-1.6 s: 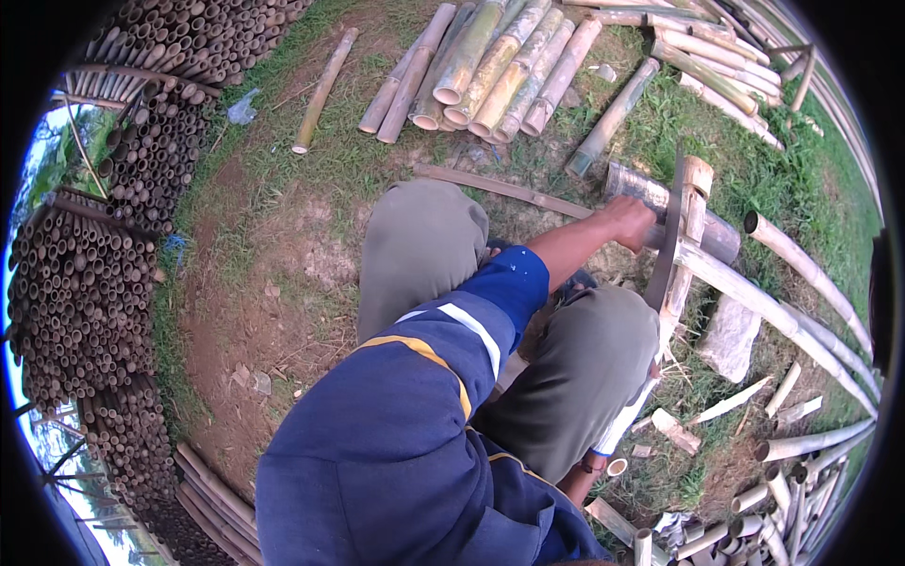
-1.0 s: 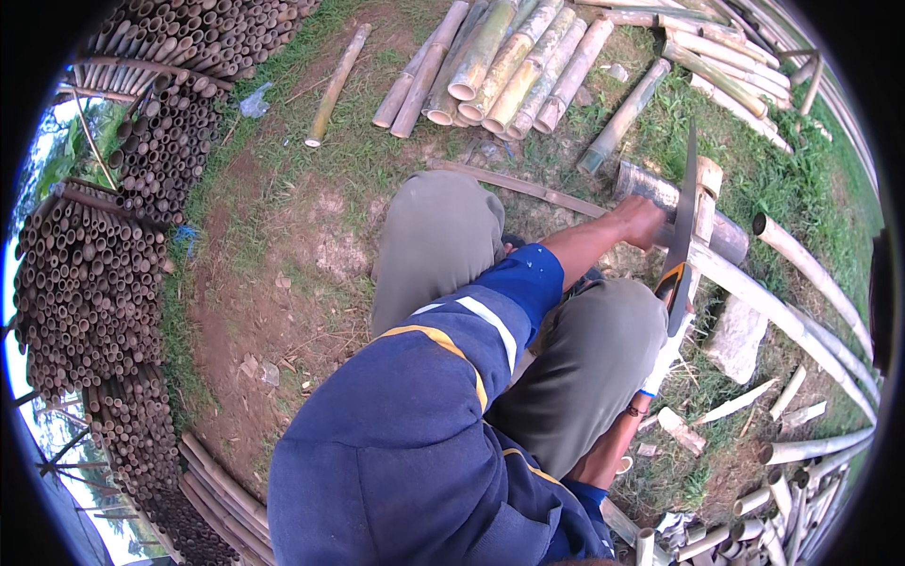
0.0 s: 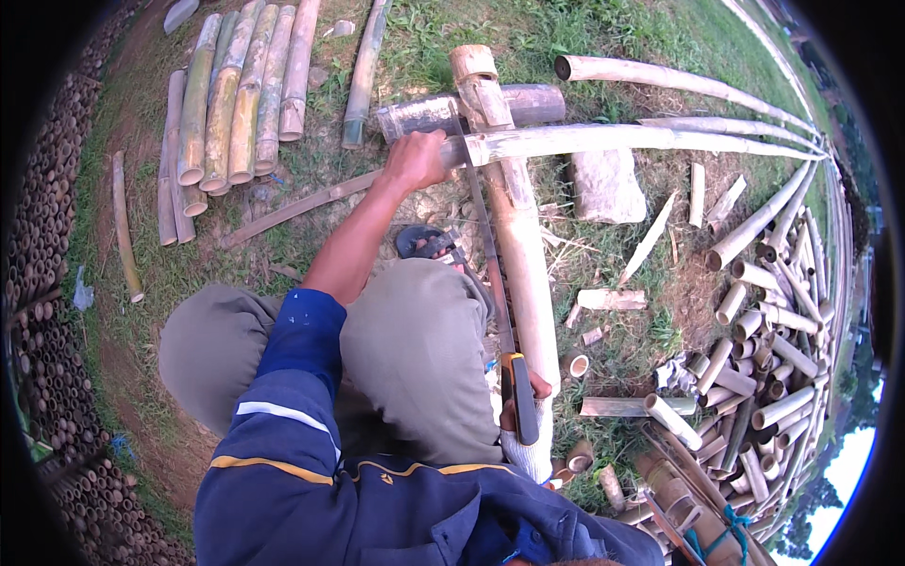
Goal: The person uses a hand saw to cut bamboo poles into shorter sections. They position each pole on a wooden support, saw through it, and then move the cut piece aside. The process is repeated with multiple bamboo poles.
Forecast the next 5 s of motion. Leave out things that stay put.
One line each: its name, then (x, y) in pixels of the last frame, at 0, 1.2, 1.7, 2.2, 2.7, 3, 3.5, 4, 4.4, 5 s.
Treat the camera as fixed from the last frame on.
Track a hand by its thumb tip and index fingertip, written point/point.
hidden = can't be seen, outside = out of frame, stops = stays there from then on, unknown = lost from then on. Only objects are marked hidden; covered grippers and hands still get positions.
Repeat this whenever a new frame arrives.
hand saw with black and yellow handle: (501, 304) (473, 171) (483, 198) (469, 143) (490, 254) (470, 142) (472, 157) (496, 293) (478, 181) (466, 140)
long pale bamboo pole: (636, 137) (653, 139) (650, 138) (640, 135) (641, 139) (660, 138) (647, 138) (637, 138) (645, 135) (648, 136)
right hand: (526, 388)/(520, 369) (467, 223)/(487, 195) (489, 275)/(508, 243) (479, 222)/(497, 188) (502, 347)/(517, 319) (478, 218)/(498, 182) (475, 230)/(494, 196) (501, 384)/(517, 354) (478, 254)/(496, 221) (466, 215)/(483, 182)

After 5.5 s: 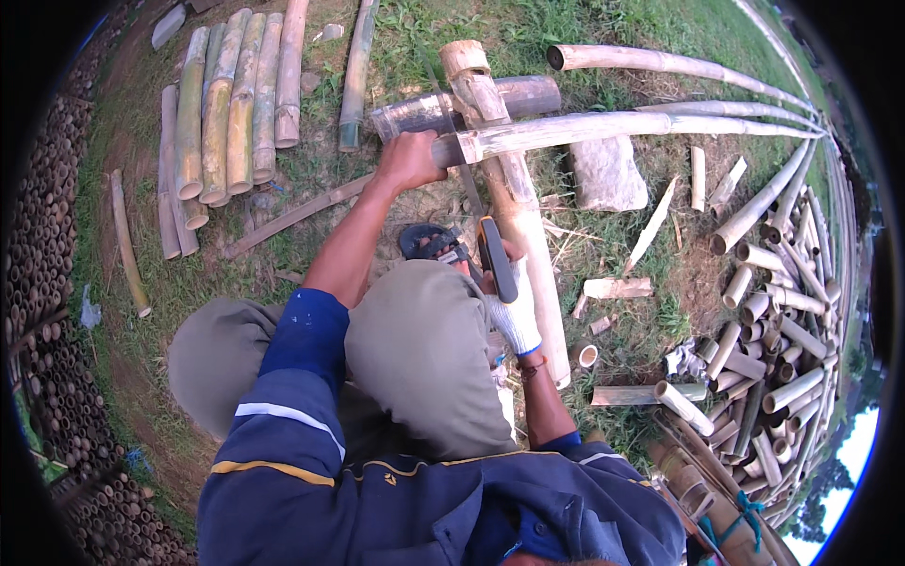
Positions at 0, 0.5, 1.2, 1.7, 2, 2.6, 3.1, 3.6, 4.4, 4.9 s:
hand saw with black and yellow handle: (477, 205) (497, 294) (494, 284) (467, 184) (484, 254) (494, 300) (465, 215) (448, 159) (461, 172) (472, 232)
long pale bamboo pole: (633, 123) (629, 120) (624, 120) (634, 118) (617, 118) (637, 122) (653, 127) (637, 122) (642, 127) (642, 129)
right hand: (485, 278)/(499, 245) (506, 397)/(521, 366) (504, 381)/(517, 349) (478, 266)/(491, 229) (496, 329)/(513, 293) (502, 396)/(518, 359) (465, 295)/(487, 253) (450, 225)/(462, 189) (464, 240)/(480, 203) (476, 280)/(491, 244)

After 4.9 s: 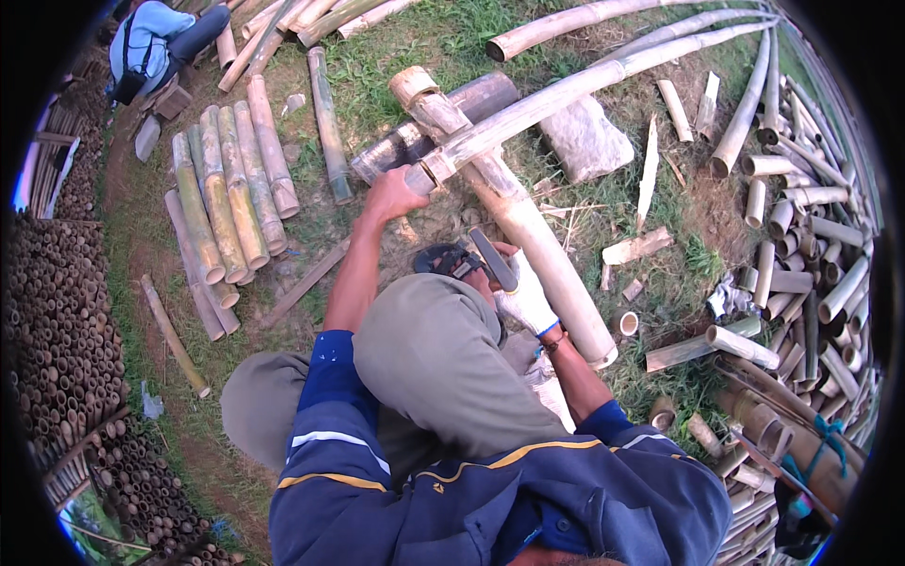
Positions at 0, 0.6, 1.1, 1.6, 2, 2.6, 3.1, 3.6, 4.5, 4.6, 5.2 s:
hand saw with black and yellow handle: (474, 241) (436, 211) (438, 221) (457, 218) (576, 169) (606, 205) stops
long pale bamboo pole: (580, 85) (705, 86) (705, 86) (705, 86) (705, 86) (581, 86) (570, 88) (535, 108) (473, 142) (486, 136) (486, 136)
short bamboo end piece: (419, 178) (612, 117) (824, 116) hidden hidden hidden hidden hidden hidden hidden hidden
thin bamboo measuring strip: (307, 282) (307, 282) (307, 282) (307, 282) (307, 282) (307, 282) (307, 282) (307, 282) (307, 282) (319, 275) (369, 246)
left hand: (427, 200)/(414, 176) (308, 206)/(310, 219) (499, 163)/(521, 84) (395, 31)/(384, 11) (390, 140)/(385, 110) (433, 185)/(410, 147) (450, 182)/(429, 155) (376, 229)/(360, 193) (331, 291)/(315, 271) (332, 298)/(322, 278) (325, 323)/(306, 296)
right hand: (492, 284)/(494, 246) (475, 288)/(470, 265) (463, 291)/(464, 254) (478, 280)/(480, 239) (557, 251)/(582, 221) (549, 276)/(575, 244) (557, 275)/(578, 244) (557, 276)/(578, 243) (566, 271)/(584, 241) stops

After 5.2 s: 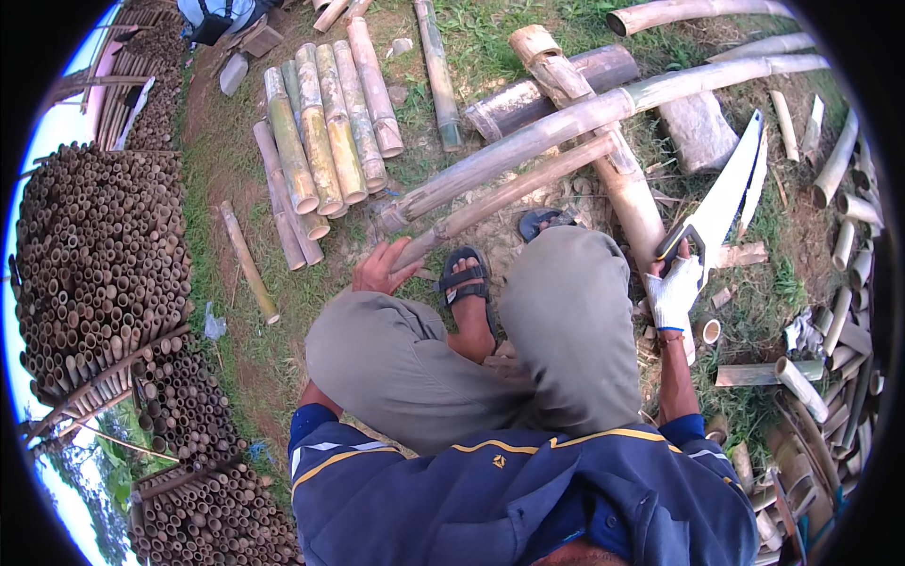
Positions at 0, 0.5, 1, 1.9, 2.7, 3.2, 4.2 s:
hand saw with black and yellow handle: (717, 205) (718, 213) (719, 208) (723, 212) (610, 172) (603, 175) (611, 217)
long pale bamboo pole: (601, 110) (601, 110) (601, 110) (601, 110) (625, 101) (634, 97) (634, 103)
thin bamboo measuring strip: (502, 198) (477, 157) (567, 120) (550, 147) (433, 181) (437, 178) (428, 188)
left hand: (420, 268)/(404, 238) (483, 170)/(466, 149) (538, 167)/(522, 116) (439, 210)/(424, 155) (553, 132)/(530, 114) (555, 153)/(532, 121) (556, 158)/(532, 138)
right hand: (663, 262)/(688, 238) (664, 267)/(689, 240) (660, 267)/(686, 242) (675, 274)/(692, 250) (638, 258)/(630, 242) (629, 270)/(643, 228) (626, 294)/(640, 250)

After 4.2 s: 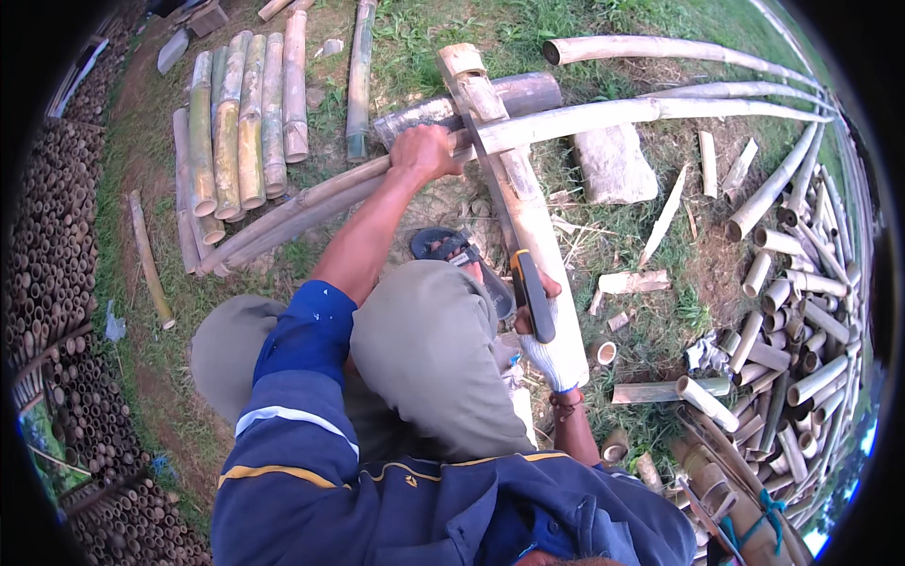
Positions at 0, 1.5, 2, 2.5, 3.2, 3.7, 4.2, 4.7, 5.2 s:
hand saw with black and yellow handle: (508, 233) (478, 134) (492, 172) (518, 273) (511, 251) (526, 292) (500, 232) (478, 153) (488, 175)
left hand: (460, 171)/(440, 148) (441, 167)/(433, 140) (447, 173)/(437, 134) (440, 180)/(428, 141) (439, 179)/(428, 141) (445, 178)/(436, 141) (439, 174)/(429, 141) (444, 177)/(435, 140) (450, 181)/(441, 144)
right hand: (518, 310)/(535, 268) (494, 205)/(502, 167) (499, 247)/(513, 208) (535, 359)/(549, 318) (524, 323)/(535, 288) (542, 375)/(550, 347) (516, 304)/(523, 266) (501, 225)/(507, 188) (501, 248)/(517, 211)

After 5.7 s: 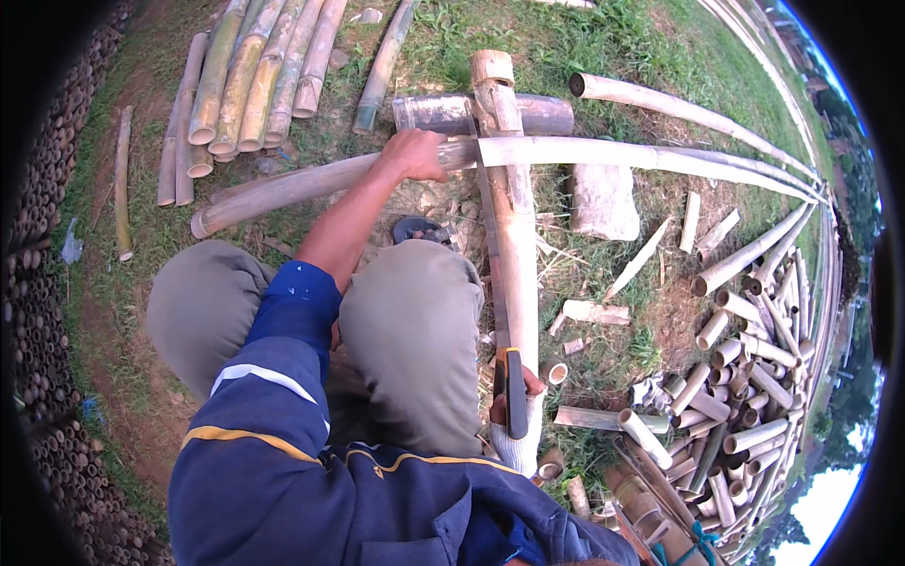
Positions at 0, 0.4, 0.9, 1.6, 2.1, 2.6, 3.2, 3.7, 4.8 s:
hand saw with black and yellow handle: (501, 304) (494, 226) (490, 158) (489, 166) (491, 220) (498, 299) (501, 302) (489, 203) (481, 200)
right hand: (494, 383)/(515, 356) (489, 294)/(508, 263) (484, 223)/(501, 190) (481, 238)/(500, 203) (491, 293)/(507, 256) (503, 370)/(513, 342) (498, 391)/(515, 365) (487, 271)/(506, 232) (462, 261)/(491, 226)

